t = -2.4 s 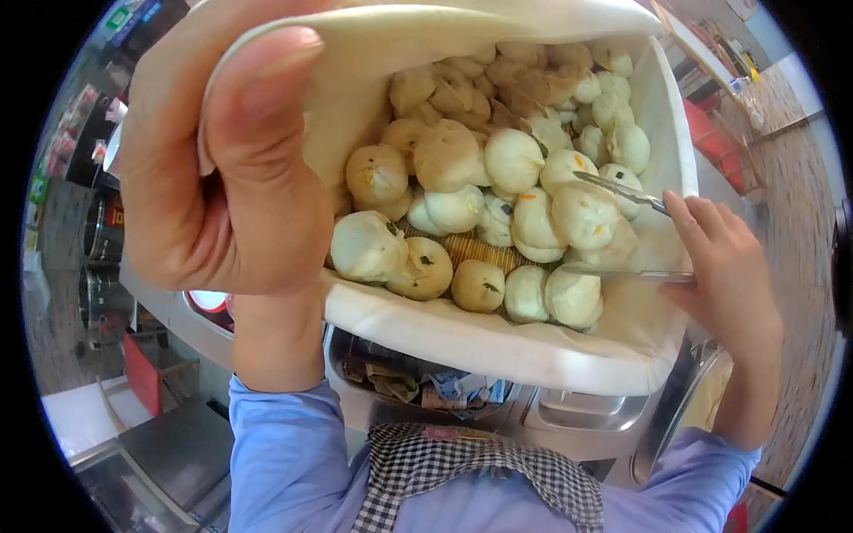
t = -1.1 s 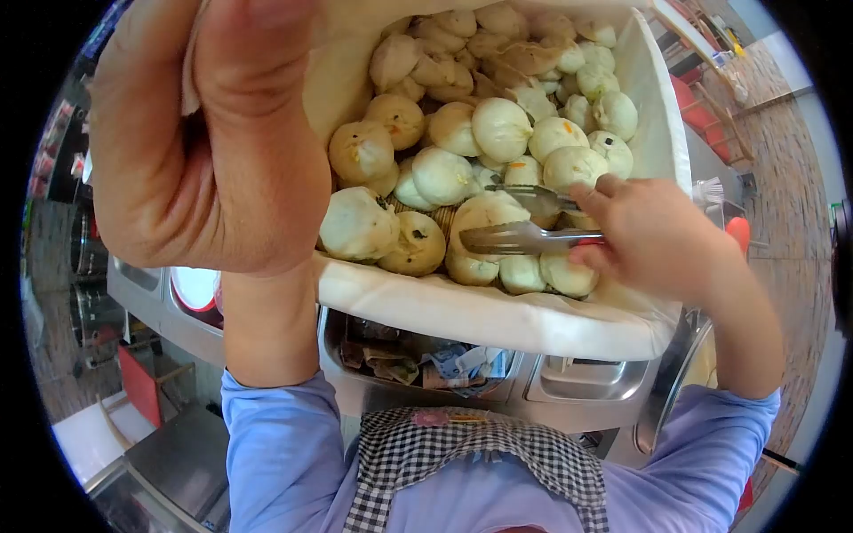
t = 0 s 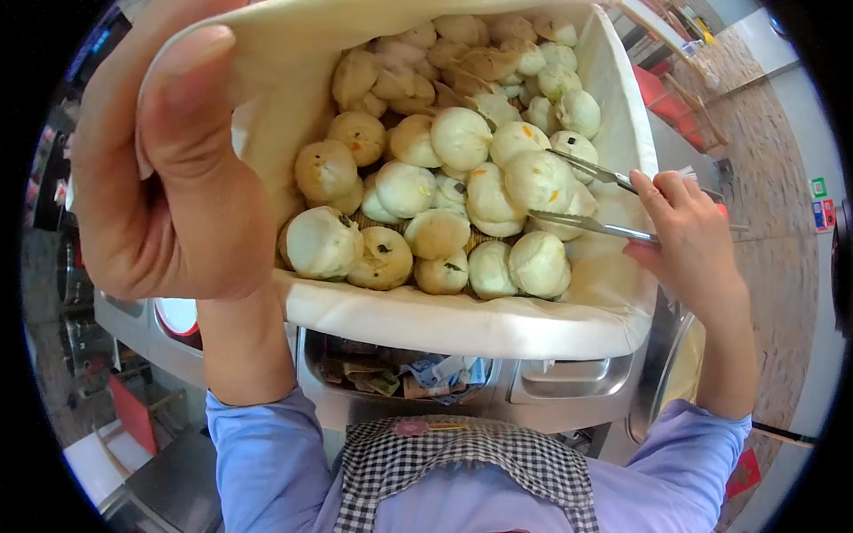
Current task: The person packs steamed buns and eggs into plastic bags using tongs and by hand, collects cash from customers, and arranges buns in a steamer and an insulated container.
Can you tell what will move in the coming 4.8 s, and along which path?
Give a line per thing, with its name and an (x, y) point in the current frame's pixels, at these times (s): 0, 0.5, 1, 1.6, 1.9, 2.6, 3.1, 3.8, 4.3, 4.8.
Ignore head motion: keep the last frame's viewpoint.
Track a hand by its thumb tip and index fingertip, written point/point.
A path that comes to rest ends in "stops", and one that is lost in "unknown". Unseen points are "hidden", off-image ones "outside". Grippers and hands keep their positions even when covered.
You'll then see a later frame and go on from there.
metal tongs with red grips: (606, 203) (479, 115) (421, 126) (436, 122) (377, 221) (509, 262) (551, 133) (532, 105) (503, 114) (551, 114)
cream cloth cover: (313, 33) (290, 27) (289, 65) (285, 64) (276, 67) (309, 15) outside outside outside outside
steamed bun with small orange fleck: (538, 181) (371, 121) (358, 125) stops
large white steamed bun: (323, 243) (323, 243) (323, 243) (323, 243) (318, 243) (448, 273) stops
smooth white steamed bun: (460, 137) (460, 137) (460, 137) (460, 137) (460, 137) (460, 137) (460, 137) (451, 98) (435, 126) (451, 134)
left hand: (125, 90)/(168, 16) (146, 78)/(186, 10) (111, 95)/(161, 19) (117, 106)/(164, 18) (123, 99)/(162, 8) (197, 48)/outside (189, 40)/outside (189, 53)/outside (184, 58)/outside (185, 55)/outside
right hand: (643, 247)/(641, 176) (554, 158)/(534, 88) (457, 153)/(478, 112) (488, 161)/(470, 87) (442, 247)/(414, 184) (562, 280)/(536, 226) (595, 182)/(582, 106) (574, 140)/(565, 89) (566, 133)/(537, 80) (603, 153)/(592, 90)

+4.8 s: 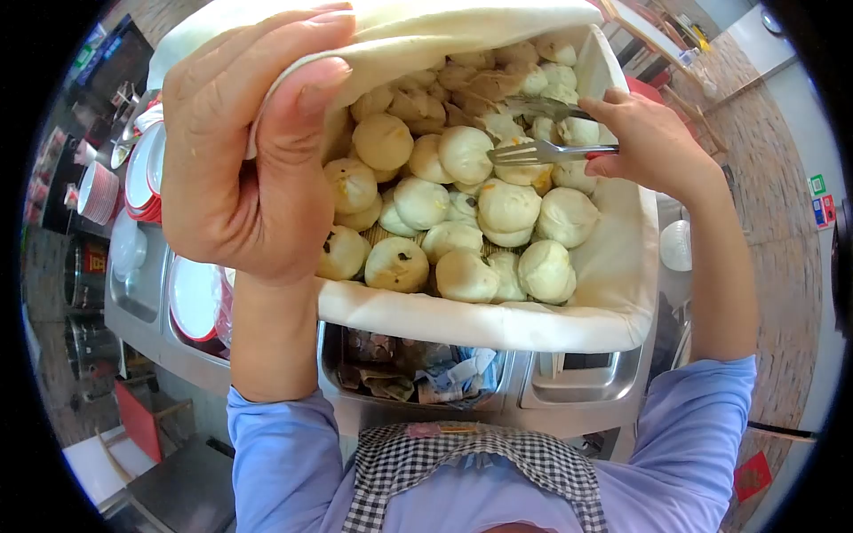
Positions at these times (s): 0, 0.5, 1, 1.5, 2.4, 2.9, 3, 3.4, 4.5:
metal tongs with red grips: (553, 132) (583, 142) (576, 163) (574, 161) (541, 200) (542, 192) (542, 191) (520, 189) (508, 217)
cream cloth cover: (389, 33) (394, 27) (415, 20) (422, 8) (411, 26) (383, 43) stops
steamed bun with yellow-orange stain: (522, 164) (533, 148) (534, 175) (532, 151) (503, 207) (437, 214) (437, 214) (437, 214) (441, 205)
left hand: (297, 68)/(320, 20) (307, 67)/(327, 22) (313, 64)/(329, 17) (318, 66)/(328, 16) (347, 61)/(341, 32) (315, 63)/(333, 27) stops
right hand: (601, 165)/(589, 108) (623, 165)/(617, 147) (614, 178)/(627, 181) (609, 185)/(609, 152) (598, 225)/(573, 167) (597, 234)/(588, 170) (586, 228)/(585, 189) (566, 216)/(565, 191) (547, 252)/(562, 214)

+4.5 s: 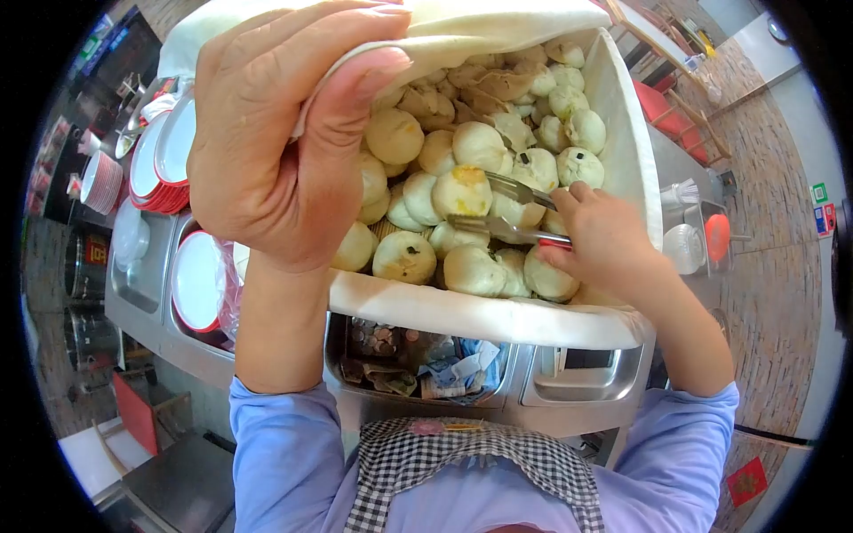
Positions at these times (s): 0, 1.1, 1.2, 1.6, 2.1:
metal tongs with red grips: (517, 213) (444, 197) (444, 195) (582, 139) (527, 162)
cream cloth cover: (424, 29) (423, 38) (431, 37) (438, 25) (440, 16)
steamed bun with yellow-orange stain: (461, 195) (387, 208) (398, 205) (439, 197) (439, 197)
left hand: (357, 49)/(373, 17) (368, 50)/(385, 18) (363, 54)/(376, 18) (345, 46)/(353, 2) (353, 48)/(369, 9)
right hand: (554, 249)/(570, 212) (493, 232)/(483, 179) (499, 229)/(491, 178) (613, 184)/(620, 138) (566, 205)/(570, 147)

